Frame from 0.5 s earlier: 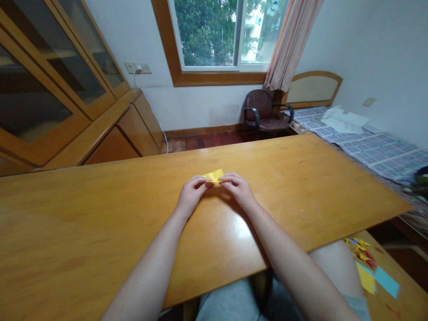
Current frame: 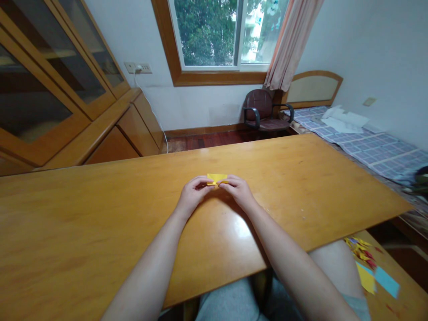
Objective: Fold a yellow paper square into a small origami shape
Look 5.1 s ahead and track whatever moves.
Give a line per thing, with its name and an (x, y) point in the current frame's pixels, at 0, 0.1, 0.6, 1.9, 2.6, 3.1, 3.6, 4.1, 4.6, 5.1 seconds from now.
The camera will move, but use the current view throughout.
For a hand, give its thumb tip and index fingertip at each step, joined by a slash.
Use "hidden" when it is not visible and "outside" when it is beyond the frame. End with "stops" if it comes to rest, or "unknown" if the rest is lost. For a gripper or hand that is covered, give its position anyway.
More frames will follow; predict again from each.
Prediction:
right hand: (220, 185)/(217, 185) (220, 185)/(217, 186) (222, 182)/(222, 184) (221, 184)/(223, 176) stops

